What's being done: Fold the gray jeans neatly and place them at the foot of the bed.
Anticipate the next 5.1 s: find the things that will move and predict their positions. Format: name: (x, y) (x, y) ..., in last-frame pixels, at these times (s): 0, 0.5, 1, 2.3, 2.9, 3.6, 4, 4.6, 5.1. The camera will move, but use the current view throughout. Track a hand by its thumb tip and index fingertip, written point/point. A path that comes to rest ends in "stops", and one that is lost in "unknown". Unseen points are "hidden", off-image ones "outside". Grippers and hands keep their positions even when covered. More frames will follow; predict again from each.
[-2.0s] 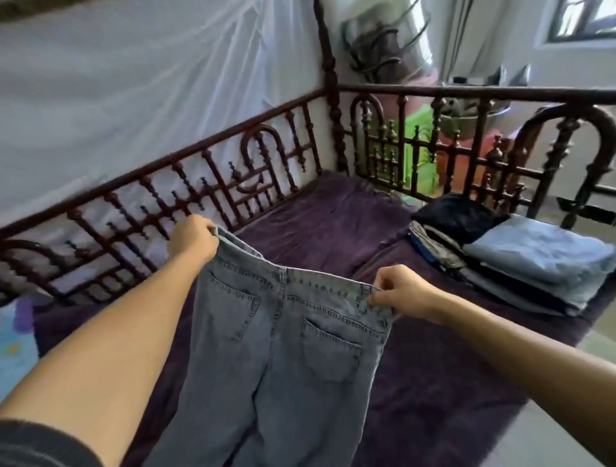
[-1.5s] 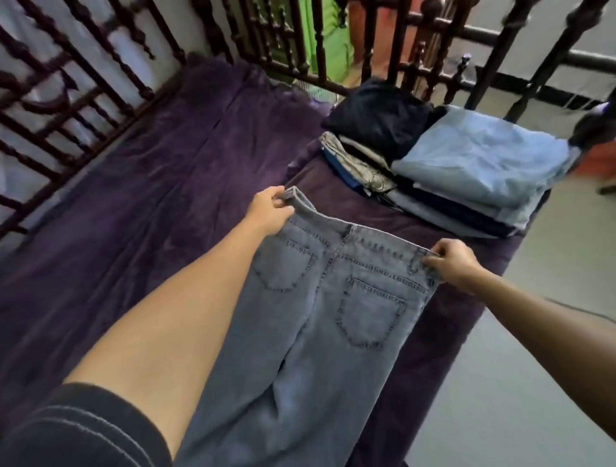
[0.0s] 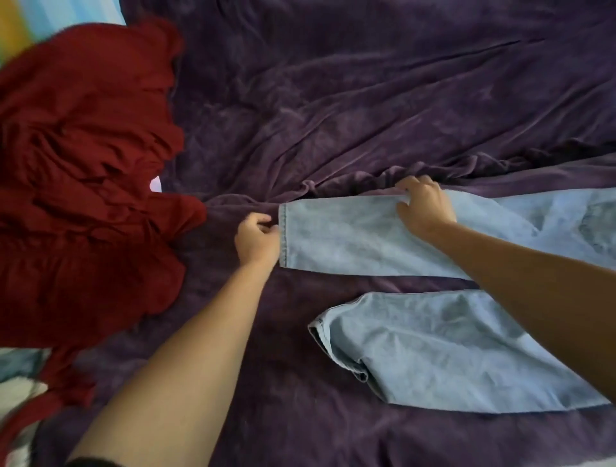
gray-blue denim jeans: (472, 289) (508, 275) (509, 307) (547, 307) (543, 313) (507, 256) (489, 254) (489, 254) (478, 248)
left hand: (277, 228)/(273, 225) (313, 341)/(308, 345) (280, 347)/(267, 345) (601, 404)/(595, 391) outside (561, 201)/(549, 188) (555, 332)/(549, 325) (345, 370)/(327, 336) (339, 296)/(331, 307)
right hand: (402, 202)/(400, 184) (426, 372)/(425, 352) (454, 382)/(446, 363) outside outside outside outside (477, 284)/(457, 272) (429, 249)/(429, 255)

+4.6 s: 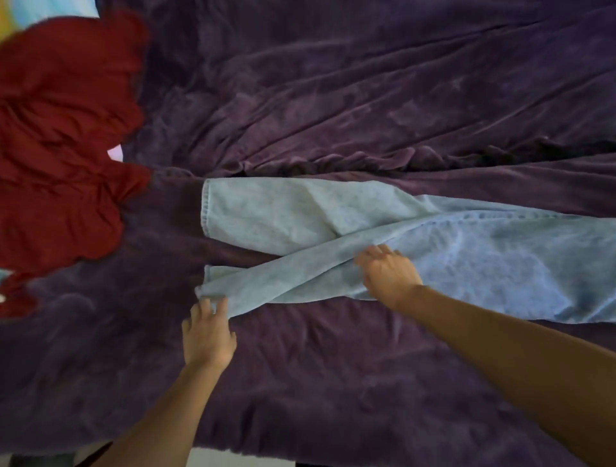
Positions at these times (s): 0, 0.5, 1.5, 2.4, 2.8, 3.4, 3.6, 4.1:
gray-blue denim jeans: (424, 252) (407, 244) (387, 241) (349, 238) (397, 249) (355, 244) (345, 238) (367, 237)
left hand: (232, 334)/(222, 301) (225, 264)/(225, 275) (207, 203)/(197, 215) (474, 298)/(467, 278) (486, 289)/(484, 260) (350, 270)/(343, 259) (285, 259)/(278, 246) (220, 215)/(195, 213)
right hand: (373, 276)/(360, 262) (319, 233)/(326, 240) (293, 233)/(300, 204) outside outside (453, 249)/(462, 221) (396, 270)/(408, 240) (302, 235)/(312, 205)

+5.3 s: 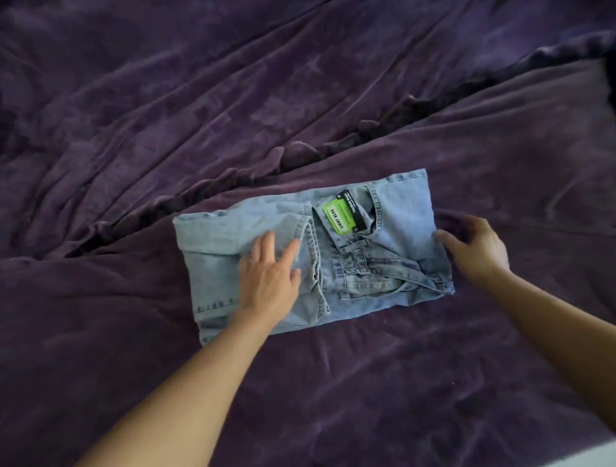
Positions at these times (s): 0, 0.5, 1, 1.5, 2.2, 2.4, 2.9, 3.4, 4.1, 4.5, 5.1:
gray-blue denim jeans: (313, 258) (326, 250) (207, 271) (226, 268) (299, 344) (440, 423) outside outside outside outside outside
left hand: (297, 268)/(294, 238) (285, 274)/(272, 242) (91, 303)/(87, 296) (199, 254)/(177, 233) (260, 296)/(244, 273) (372, 356)/(348, 321) outside outside outside outside outside
right hand: (435, 230)/(454, 220) (429, 226)/(436, 226) (156, 305)/(170, 274) (256, 249)/(276, 214) (339, 317)/(364, 280) (474, 378)/(499, 330) outside outside outside outside outside

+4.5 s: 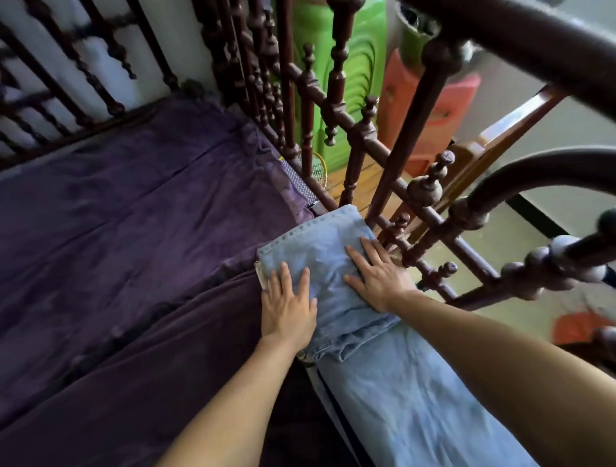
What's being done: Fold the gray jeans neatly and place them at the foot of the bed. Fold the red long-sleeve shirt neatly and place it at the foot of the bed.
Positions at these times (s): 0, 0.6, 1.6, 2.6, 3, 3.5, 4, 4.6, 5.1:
gray-blue denim jeans: (329, 281) (389, 390) hidden hidden hidden hidden hidden hidden hidden
left hand: (315, 297)/(303, 266) outside unknown
right hand: (345, 273)/(350, 244) (438, 459)/(428, 421) unknown

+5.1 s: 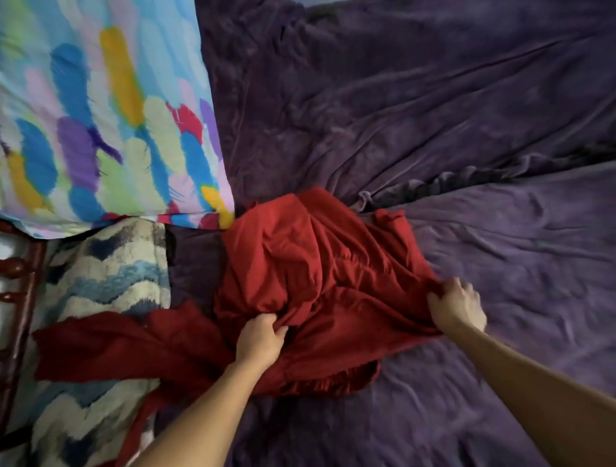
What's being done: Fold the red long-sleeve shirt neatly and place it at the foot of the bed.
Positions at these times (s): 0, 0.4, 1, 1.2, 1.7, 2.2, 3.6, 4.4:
red long-sleeve dress shirt: (308, 294) (297, 293) (295, 286) (304, 282) (317, 227) hidden hidden hidden
left hand: (284, 323)/(276, 324) (204, 284)/(196, 276) (197, 282)/(201, 272) (201, 279)/(209, 270) (190, 243)/(175, 222) unknown
right hand: (429, 298)/(444, 291) (296, 370)/(292, 319) (346, 282)/(351, 268) (346, 351)/(342, 322) (406, 41)/(385, 69) unknown

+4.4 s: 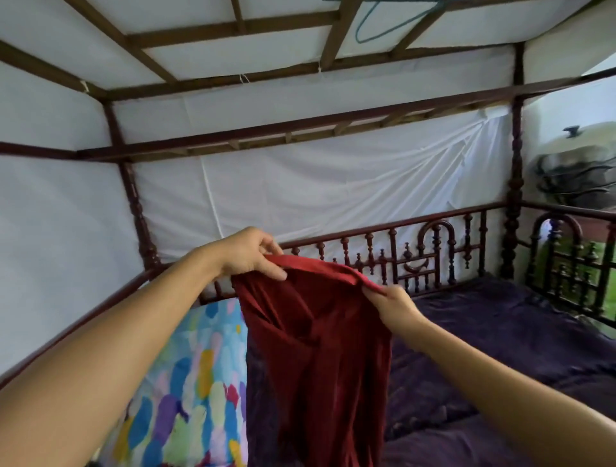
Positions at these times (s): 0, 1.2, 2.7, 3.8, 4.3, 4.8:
red long-sleeve dress shirt: (322, 361) (324, 315) outside outside outside outside
left hand: (285, 276)/(284, 264) (224, 195)/(225, 200) (606, 347)/(597, 344) outside/(418, 461) (390, 445)/(388, 451) outside
right hand: (360, 292)/(364, 311) (382, 158)/(400, 179) outside outside (481, 441)/(484, 445) outside

